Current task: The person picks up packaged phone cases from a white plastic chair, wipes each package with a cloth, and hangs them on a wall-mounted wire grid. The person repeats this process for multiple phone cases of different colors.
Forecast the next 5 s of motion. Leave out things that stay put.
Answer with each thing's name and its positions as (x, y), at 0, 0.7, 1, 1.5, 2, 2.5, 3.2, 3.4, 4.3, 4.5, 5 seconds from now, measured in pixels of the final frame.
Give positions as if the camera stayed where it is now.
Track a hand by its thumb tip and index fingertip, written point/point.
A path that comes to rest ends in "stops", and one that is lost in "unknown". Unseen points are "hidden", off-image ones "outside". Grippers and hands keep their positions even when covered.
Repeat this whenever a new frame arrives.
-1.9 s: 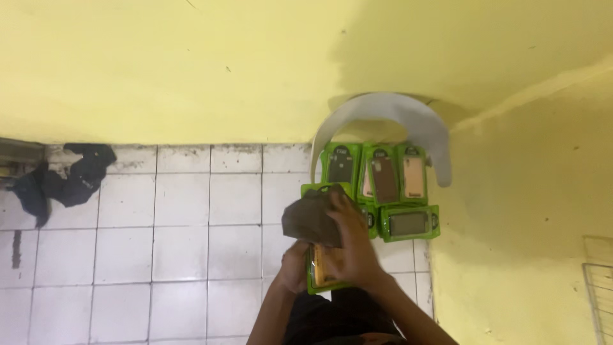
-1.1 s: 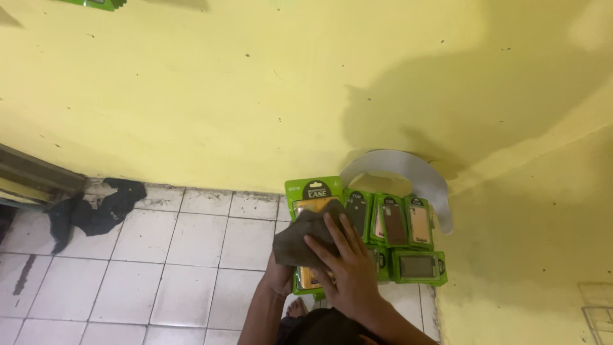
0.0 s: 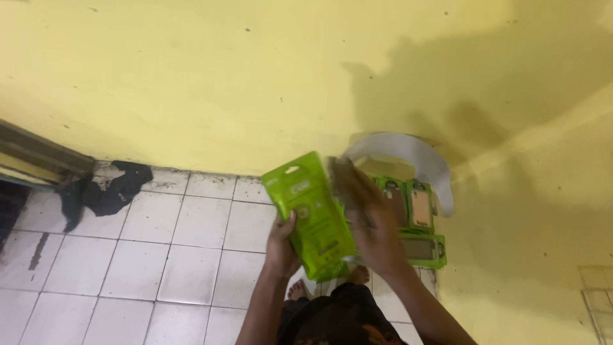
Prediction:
orange phone case in green package: (311, 217) (346, 254) (359, 215) (374, 211) (365, 219) (329, 240) (154, 303) (109, 284) hidden hidden outside
dark gray wiping cloth: (345, 186) (338, 197) (360, 248) (392, 216) (378, 215) (393, 209) stops
left hand: (294, 213)/(303, 199) (317, 224)/(340, 212) (341, 207)/(363, 207) (347, 193)/(377, 196) (359, 218)/(354, 213) (320, 242)/(316, 229) (131, 295)/(122, 293) (81, 260)/(73, 257) unknown
right hand: (353, 215)/(348, 186) (332, 233)/(337, 198) (363, 278)/(357, 245) (401, 220)/(399, 218) (386, 222)/(393, 211) (356, 221)/(350, 215) (163, 267)/(165, 266) (115, 240)/(118, 238) unknown

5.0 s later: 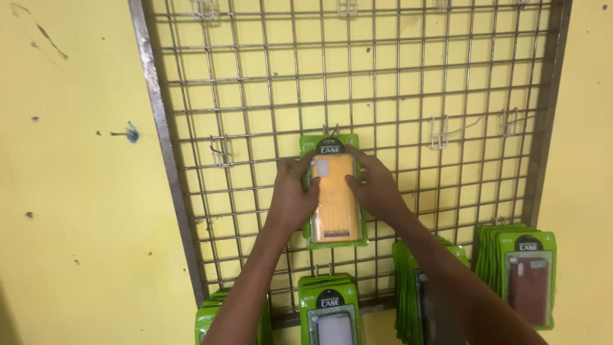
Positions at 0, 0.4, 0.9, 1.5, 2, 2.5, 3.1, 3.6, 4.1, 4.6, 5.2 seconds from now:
orange phone case in green package: (333, 192) (319, 181) hidden hidden hidden hidden hidden hidden hidden hidden hidden
left hand: (320, 178)/(313, 145) (337, 224)/(319, 188) outside outside outside outside outside outside outside outside outside
right hand: (348, 177)/(349, 141) (375, 223)/(379, 183) outside outside outside outside outside outside outside outside outside

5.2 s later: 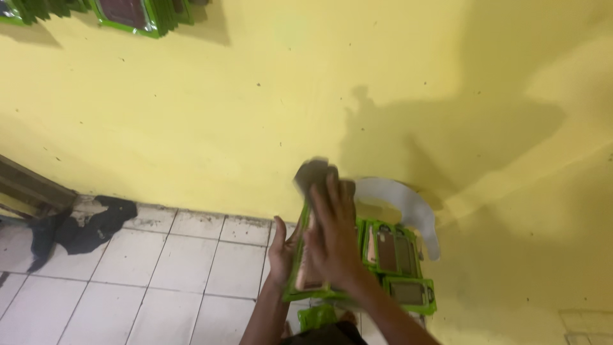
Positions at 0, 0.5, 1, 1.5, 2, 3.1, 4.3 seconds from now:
pink phone case in green package: (316, 244) (327, 214) (299, 229) (300, 208) (317, 225) (345, 218) (331, 279)
dark gray wiping cloth: (323, 184) (344, 266) (399, 216) (300, 248) (321, 222) (434, 258) (372, 244)
left hand: (278, 218)/(316, 207) (311, 218)/(278, 190) (291, 228)/(291, 211) (277, 202)/(317, 193) (289, 218)/(311, 205) (356, 221)/(345, 211) (328, 271)/(327, 270)
right hand: (303, 227)/(314, 181) (339, 251)/(343, 230) (412, 223)/(407, 210) (296, 286)/(294, 246) (292, 268)/(302, 219) (446, 260)/(442, 254) (370, 258)/(367, 253)

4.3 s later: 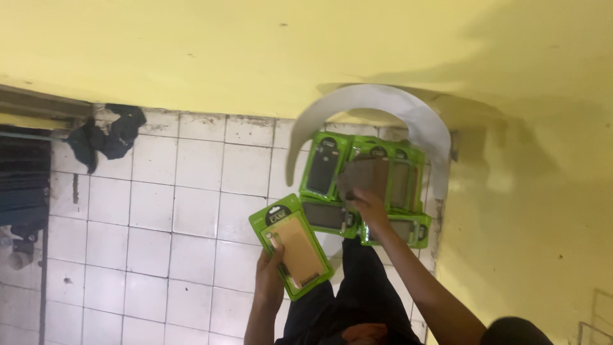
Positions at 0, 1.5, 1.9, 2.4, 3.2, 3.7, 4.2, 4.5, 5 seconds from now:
pink phone case in green package: (291, 246) outside outside hidden hidden hidden hidden hidden hidden
dark gray wiping cloth: (360, 179) hidden hidden hidden hidden hidden (413, 204) stops
left hand: (279, 248)/(285, 239) outside outside unknown
right hand: (353, 201)/(354, 189) outside outside unknown

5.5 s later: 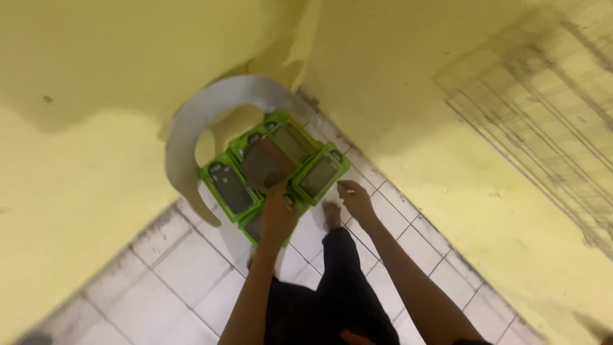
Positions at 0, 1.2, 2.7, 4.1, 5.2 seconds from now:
smoky black phone case in green package: (320, 174) (304, 168) (225, 244) (233, 257) (241, 264)
dark gray wiping cloth: (265, 164) (265, 164) (213, 261) (263, 217) (194, 271)
left hand: (295, 197)/(283, 179) (325, 184)/(281, 174) (216, 259)/(221, 230) (242, 259)/(212, 253) (203, 289)/(219, 240)
right hand: (339, 183)/(338, 179) (340, 161)/(339, 168) (251, 266)/(201, 270) (260, 216)/(248, 213) (233, 307)/(188, 271)

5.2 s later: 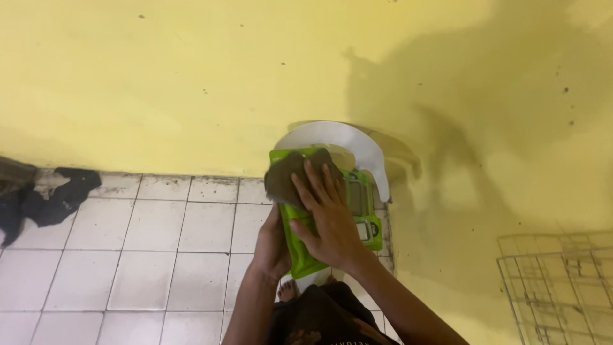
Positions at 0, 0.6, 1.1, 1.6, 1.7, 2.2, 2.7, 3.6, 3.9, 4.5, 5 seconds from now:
smoky black phone case in green package: (302, 213) (298, 206) (295, 226) (288, 236) (284, 234) (250, 284) outside outside outside hidden outside
dark gray wiping cloth: (299, 178) (323, 199) (328, 207) (310, 208) (310, 204) (328, 208) (328, 208) hidden hidden hidden hidden
left hand: (275, 201)/(303, 189) (283, 207)/(264, 187) (293, 221)/(267, 213) (285, 234)/(273, 232) (280, 230)/(269, 229) (241, 287)/(221, 277) outside outside outside unknown
right hand: (290, 220)/(293, 177) (323, 226)/(319, 220) (333, 208)/(335, 208) (317, 211)/(320, 199) (319, 210)/(321, 198) (245, 255)/(242, 252) outside outside outside unknown

